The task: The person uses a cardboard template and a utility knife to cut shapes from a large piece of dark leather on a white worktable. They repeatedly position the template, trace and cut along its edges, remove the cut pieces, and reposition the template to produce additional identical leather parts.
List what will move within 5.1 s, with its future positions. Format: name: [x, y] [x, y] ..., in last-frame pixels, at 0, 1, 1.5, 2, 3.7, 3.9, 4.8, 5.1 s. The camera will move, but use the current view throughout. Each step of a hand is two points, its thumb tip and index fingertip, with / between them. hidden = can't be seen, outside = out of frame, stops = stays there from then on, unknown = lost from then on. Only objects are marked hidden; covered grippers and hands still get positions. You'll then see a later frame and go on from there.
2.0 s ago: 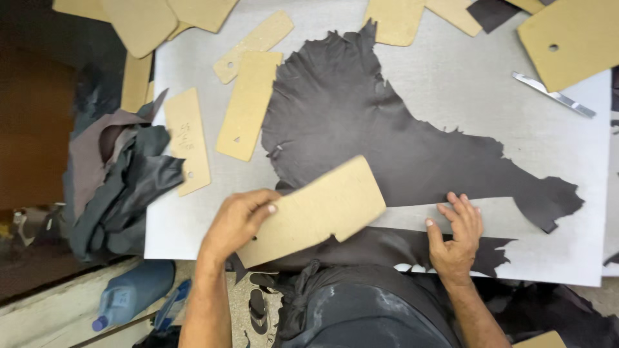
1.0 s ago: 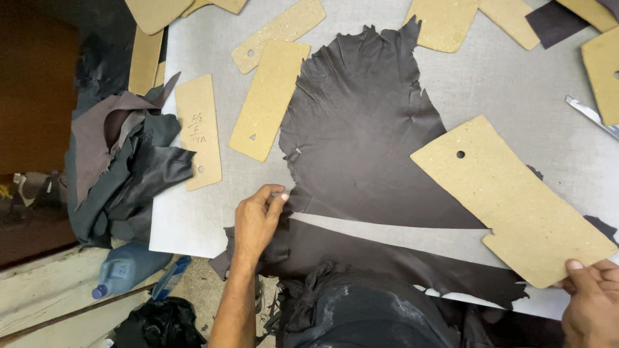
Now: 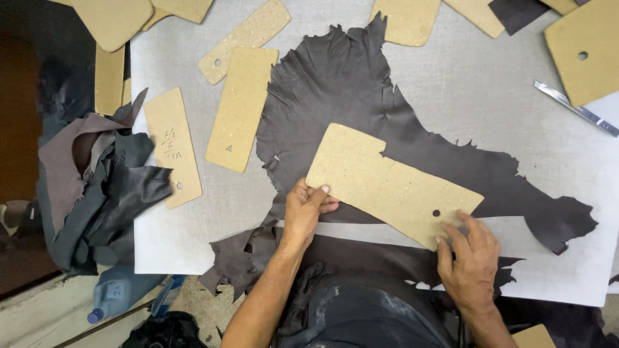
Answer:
large notched cardboard template: [392, 189] [399, 162] [395, 162] [395, 164] [380, 135] [400, 141] [402, 150] [402, 150]
metal utility knife: [576, 108] [576, 108] [576, 108] [576, 108] hidden hidden [564, 102] [463, 99]
left hand: [325, 184]/[327, 180] [319, 166]/[320, 151] [312, 169]/[315, 152] [322, 172]/[318, 156] [329, 149]/[327, 133] [327, 154]/[327, 140] [387, 164]/[370, 116] [389, 168]/[373, 120]
right hand: [438, 239]/[444, 223] [452, 202]/[456, 185] stops

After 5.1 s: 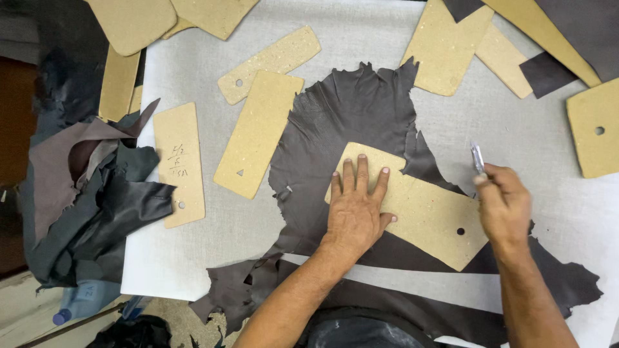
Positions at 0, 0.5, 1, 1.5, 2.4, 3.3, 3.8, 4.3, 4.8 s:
metal utility knife: [480, 164] [433, 154] [382, 147] [429, 167] [413, 189] [541, 238] [502, 229] [464, 305] [350, 174]
left hand: [397, 219]/[386, 169] [402, 223]/[396, 170] [404, 221]/[396, 171] [402, 220]/[396, 168] [394, 219]/[404, 164] [411, 227]/[434, 186] [449, 239]/[493, 210] [453, 228]/[483, 216] [404, 173]/[413, 170]
right hand: [481, 180]/[479, 170] [430, 160]/[444, 159] [405, 160]/[393, 145] [453, 186]/[435, 162] [413, 202]/[418, 183] [532, 253]/[538, 235] [491, 241]/[506, 223] [452, 318]/[466, 303] [352, 180]/[362, 164]

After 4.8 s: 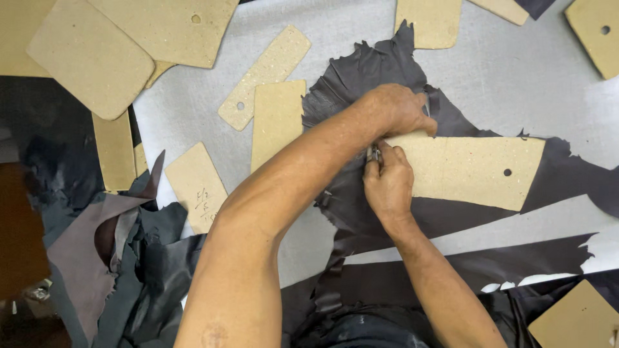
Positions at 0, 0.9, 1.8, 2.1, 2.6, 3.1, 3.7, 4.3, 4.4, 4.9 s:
large notched cardboard template: [455, 171] [455, 171] [455, 171] [455, 171] [428, 77] [480, 34] stops
metal utility knife: [373, 155] [385, 194] [459, 202] [516, 214] [466, 202] [490, 151] [547, 160] outside outside [575, 185]
notched dark leather panel: hidden hidden hidden hidden [420, 160] [431, 163] [460, 159] [449, 8] stops
left hand: [419, 136]/[426, 131] [392, 157]/[429, 131] [357, 180]/[407, 137] [362, 172]/[405, 133] [381, 102]/[381, 59] [364, 157]/[362, 137] [323, 168]/[320, 150] [319, 167]/[315, 151] [342, 162]/[340, 148] [521, 160]/[509, 156]
right hand: [375, 161]/[379, 142] [398, 209]/[385, 194] [481, 220]/[464, 197] [538, 232]/[527, 217] [471, 212]/[487, 194] [487, 166]/[505, 136] [526, 167]/[527, 142] outside [605, 184]/outside [560, 185]/[577, 172]

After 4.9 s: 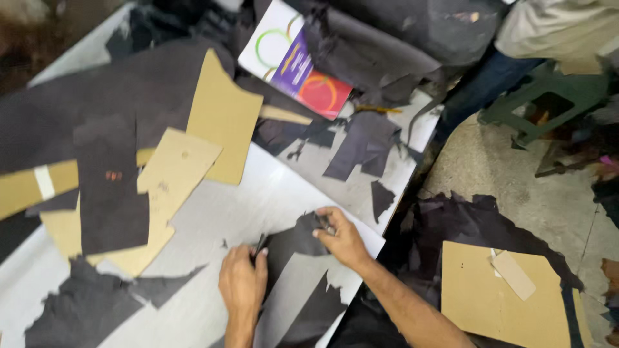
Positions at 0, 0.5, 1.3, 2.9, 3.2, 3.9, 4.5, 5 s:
metal utility knife: [324, 224] [298, 232] [320, 213] hidden [311, 199] [315, 202] [306, 205] [326, 256]
ragged dark leather offcut: [290, 242] [257, 258] [256, 261] outside outside outside stops
left hand: [262, 250]/[252, 253] [216, 284]/[200, 273] [227, 281]/[201, 266] outside outside outside [274, 337]/[241, 301] outside
right hand: [315, 233]/[318, 215] [294, 233]/[295, 221] [309, 222]/[309, 218] unknown

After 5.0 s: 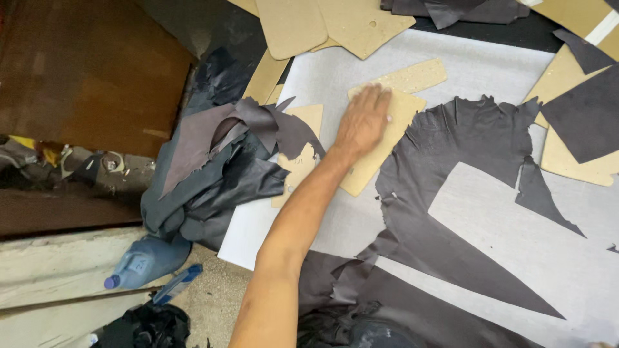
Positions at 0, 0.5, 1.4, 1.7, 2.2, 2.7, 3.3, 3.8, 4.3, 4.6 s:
metal utility knife: outside outside outside [475, 263] [418, 234] [531, 303] [510, 344] [406, 269] [471, 313] [513, 275]
narrow cardboard template with round hole: [401, 81] [421, 141] [462, 271] [454, 269] [464, 271] [464, 271] [464, 271] [464, 271] [470, 255] [335, 124]
rectangular dark leather strip: hidden hidden hidden hidden hidden hidden hidden hidden [468, 278] [444, 262]

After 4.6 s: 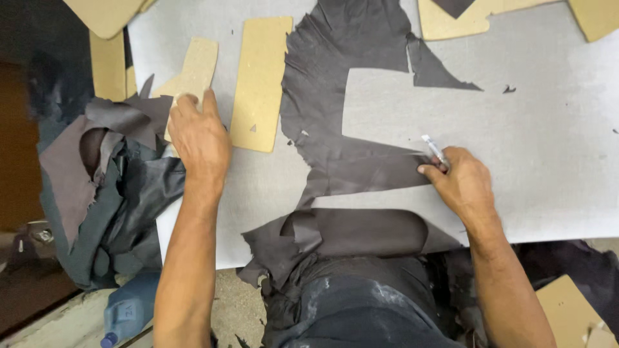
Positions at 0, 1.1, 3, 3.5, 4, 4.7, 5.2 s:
metal utility knife: [435, 153] [431, 88] hidden hidden [426, 87] [443, 102] [465, 77]
large dark leather hide: [331, 53] [318, 175] [368, 124] [342, 132] [353, 125] [373, 134] [356, 137]
narrow cardboard template with round hole: [193, 82] [183, 90] stops
rectangular dark leather strip: [377, 170] [584, 84] stops
left hand: [222, 110]/[216, 89] [266, 274]/[261, 269] [343, 154]/[331, 144] [308, 140]/[303, 143] [303, 159]/[288, 157] [361, 185]/[339, 134] [441, 190]/[446, 128]
right hand: [424, 170]/[442, 162] [431, 103]/[446, 94] unknown

